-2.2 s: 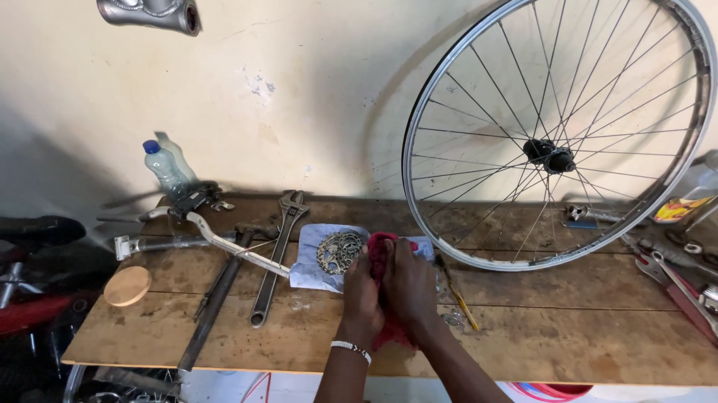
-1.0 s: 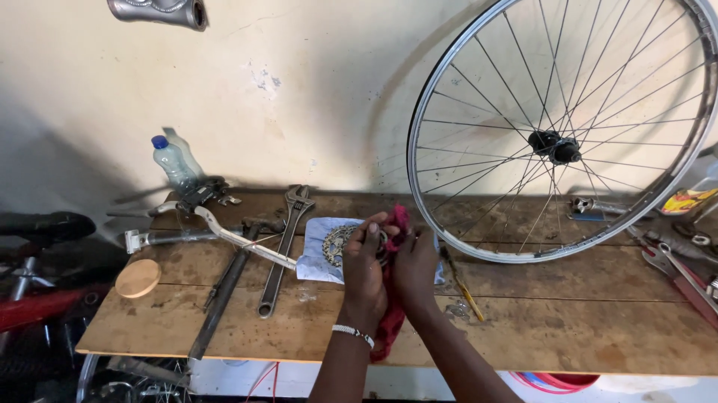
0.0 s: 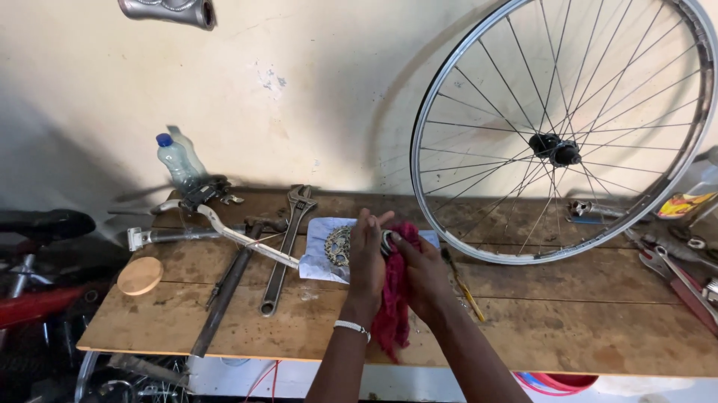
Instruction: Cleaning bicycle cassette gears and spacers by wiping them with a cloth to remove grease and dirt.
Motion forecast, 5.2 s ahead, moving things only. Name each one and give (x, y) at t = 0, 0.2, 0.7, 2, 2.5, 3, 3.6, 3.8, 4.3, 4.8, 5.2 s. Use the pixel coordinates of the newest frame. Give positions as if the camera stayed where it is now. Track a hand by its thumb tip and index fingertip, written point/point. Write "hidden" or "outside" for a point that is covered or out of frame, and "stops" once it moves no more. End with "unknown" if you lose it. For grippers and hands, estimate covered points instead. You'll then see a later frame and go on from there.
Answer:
red cloth: (394, 291) (393, 288) (390, 294) (403, 294) (403, 283) (397, 284) (391, 278) (391, 281) (381, 281) (384, 278) (371, 291)
bunch of metal spacer rings: (387, 242) (395, 242) (395, 233) (376, 234) (380, 228) (388, 233) (376, 234) (371, 233) (361, 220) (361, 227) (342, 229)
left hand: (373, 214)/(382, 204) (379, 228)/(377, 219) (396, 237)/(394, 232) (382, 233)/(393, 237) (391, 229)/(400, 240) (392, 236)/(396, 240) (380, 236)/(387, 235) (372, 238)/(381, 235) (374, 221)/(373, 225) (365, 228)/(369, 237) (354, 232)/(355, 240)
right hand: (391, 237)/(389, 238) (402, 237)/(390, 235) (412, 228)/(397, 232) (408, 239)/(400, 235) (416, 234)/(384, 217) (410, 211)/(389, 222) (383, 216)/(386, 223) (385, 207)/(381, 210) (366, 211)/(369, 205) (367, 198)/(366, 198) (362, 233)/(366, 222)

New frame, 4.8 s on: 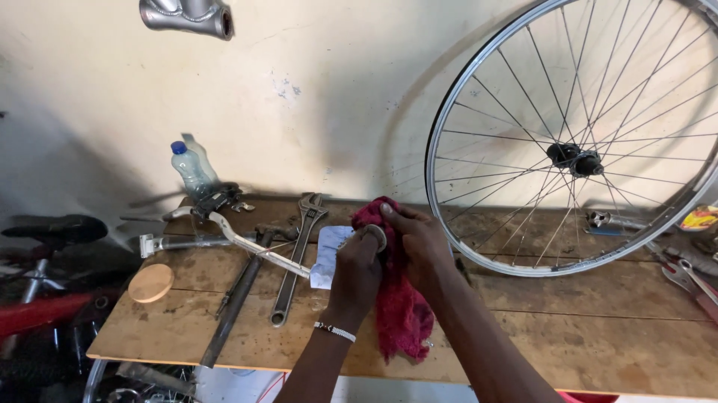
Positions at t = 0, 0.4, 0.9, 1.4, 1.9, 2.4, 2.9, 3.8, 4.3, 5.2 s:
red cloth: (398, 291) (385, 304) (375, 319) (376, 316) (406, 315) (488, 320) (586, 332) (573, 338) (599, 334) (495, 324)
bunch of metal spacer rings: (375, 237) (354, 239) (315, 277) (319, 287) (371, 270) (484, 270) (601, 280) (590, 301) (552, 291) (472, 267)
yellow-handled brush: (488, 307) (488, 307) (476, 295) (458, 277) (462, 272) (562, 305) (685, 305) (677, 295) (670, 307) (670, 307)
small round cap: hidden (433, 267) (433, 267) (433, 267) (432, 266) (540, 300) (660, 300) (679, 284) (673, 291) (673, 291)
left hand: (379, 239)/(383, 248) (366, 242)/(367, 250) (331, 270)/(339, 291) (330, 277)/(330, 299) (386, 259)/(383, 287) (515, 260)/(490, 264) (618, 272)/(616, 301) (601, 291)/(609, 312) (547, 276)/(556, 292) (473, 279)/(486, 275)
right hand: (381, 208)/(380, 207) (375, 244)/(379, 232) (440, 283)/(443, 278) (464, 286)/(462, 281) (427, 274)/(440, 258) (531, 303)/(543, 295) (655, 300)/(673, 296) (689, 298)/(680, 288) (622, 298)/(606, 294) (476, 247)/(466, 250)

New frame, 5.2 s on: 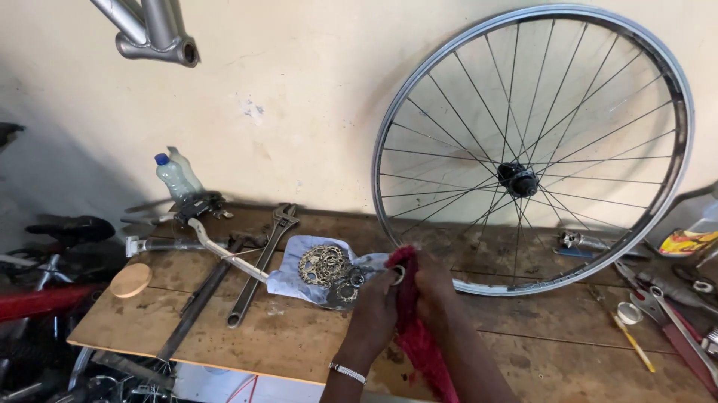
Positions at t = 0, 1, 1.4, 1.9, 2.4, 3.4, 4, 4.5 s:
red cloth: (415, 330) (425, 354) (414, 363) (406, 353) (394, 363) (387, 357) (391, 345) (398, 337)
bunch of metal spacer rings: (396, 274) (385, 271) (381, 267) (370, 273) (357, 270) (354, 242) (368, 247) (389, 263)
left hand: (395, 286)/(409, 283) (404, 275)/(385, 260) (396, 273)/(383, 251) (382, 274)/(378, 253) (347, 262)/(363, 258) (351, 234)/(367, 232) (370, 249)/(379, 234) (394, 254)/(392, 252)
right hand: (406, 255)/(394, 258) (401, 290)/(398, 261) (384, 282)/(385, 251) (395, 269)/(384, 256) (362, 289)/(367, 268) (367, 253)/(361, 244) (383, 271)/(379, 253) (399, 272)/(398, 264)

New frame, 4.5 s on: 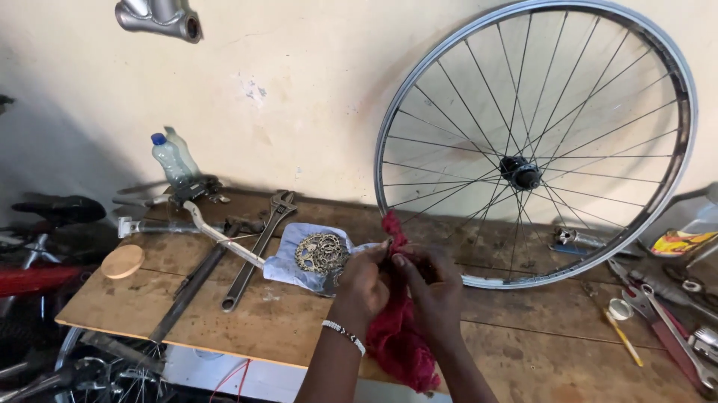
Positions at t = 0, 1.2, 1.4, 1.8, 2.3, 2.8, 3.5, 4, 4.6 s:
red cloth: (396, 325) (396, 319) (399, 317) (383, 292) (384, 306) (383, 313) (385, 321) (379, 315) (379, 322)
bunch of metal spacer rings: (387, 253) (385, 248) (392, 251) (366, 226) (383, 240) hidden hidden hidden hidden
left hand: (392, 244)/(390, 242) (388, 244)/(397, 245) (398, 247)/(401, 237) (367, 231)/(376, 226) (385, 241)/(397, 238) (385, 247)/(388, 244) (389, 232)/(402, 241) (353, 247)/(345, 254) (345, 231)/(368, 234)
right hand: (399, 260)/(398, 252) (391, 232)/(388, 225) (376, 217)/(383, 217) (385, 237)/(386, 216) (391, 246)/(395, 222) (379, 240)/(368, 227) (353, 234)/(354, 240) (381, 232)/(368, 252) (347, 248)/(344, 248)

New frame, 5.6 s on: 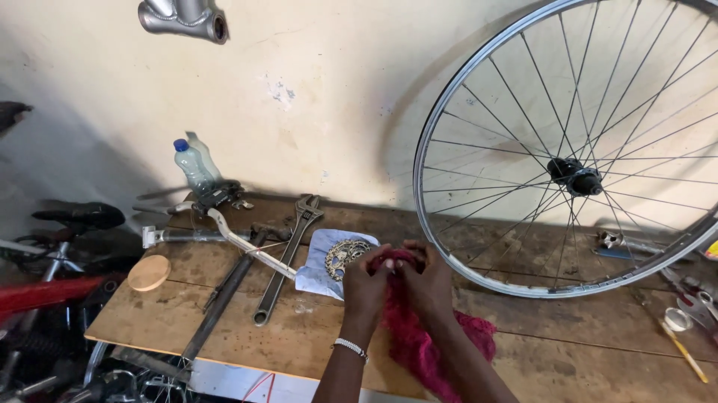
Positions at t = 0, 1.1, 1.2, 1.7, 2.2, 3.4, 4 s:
red cloth: (420, 330) (430, 333) (436, 339) (424, 331) (432, 335) (417, 320) (437, 334)
left hand: (393, 262)/(391, 245) (398, 253)/(415, 245) (394, 247)/(404, 260) (402, 267)/(404, 269) (384, 256)/(380, 266) (392, 260)/(408, 267) (405, 257)/(413, 260)
right hand: (399, 261)/(406, 243) (415, 247)/(411, 266) (407, 249)/(408, 263) (402, 234)/(405, 252) (396, 263)/(402, 276) (422, 232)/(423, 236) (402, 273)/(408, 267)

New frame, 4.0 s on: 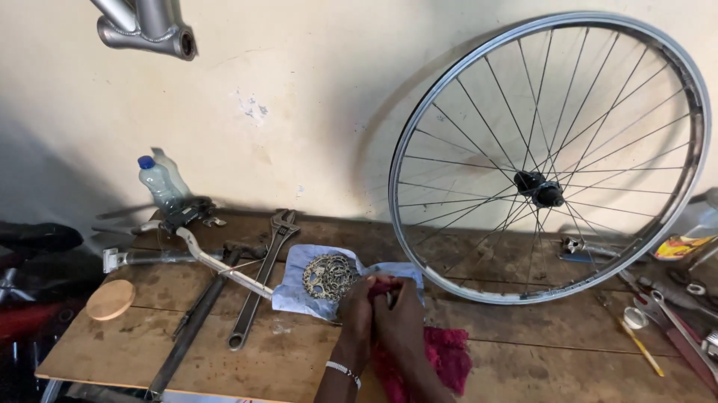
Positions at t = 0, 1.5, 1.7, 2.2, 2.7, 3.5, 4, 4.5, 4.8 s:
red cloth: (417, 353) (429, 351) (429, 351) (414, 341) (411, 339) (406, 329) (408, 305) (401, 302) (412, 302)
large cassette sprocket: (329, 276) (329, 276) (329, 276) (329, 276) (333, 274) (311, 254) (378, 272) (375, 289) (378, 285)
left hand: (384, 275)/(392, 277) (421, 297)/(416, 295) (405, 293)/(399, 292) (319, 279)/(303, 268) (325, 263)/(318, 263) (297, 240)/(286, 239) (393, 270)/(393, 253) (373, 268)/(365, 255) (379, 263)/(366, 254)
right hand: (381, 291)/(387, 285) (484, 310)/(491, 298) (480, 312)/(493, 298) (359, 325)/(375, 292) (363, 326)/(375, 295) (419, 300)/(417, 283) (408, 256)/(412, 261) (419, 248)/(417, 243) (424, 235)/(401, 271)

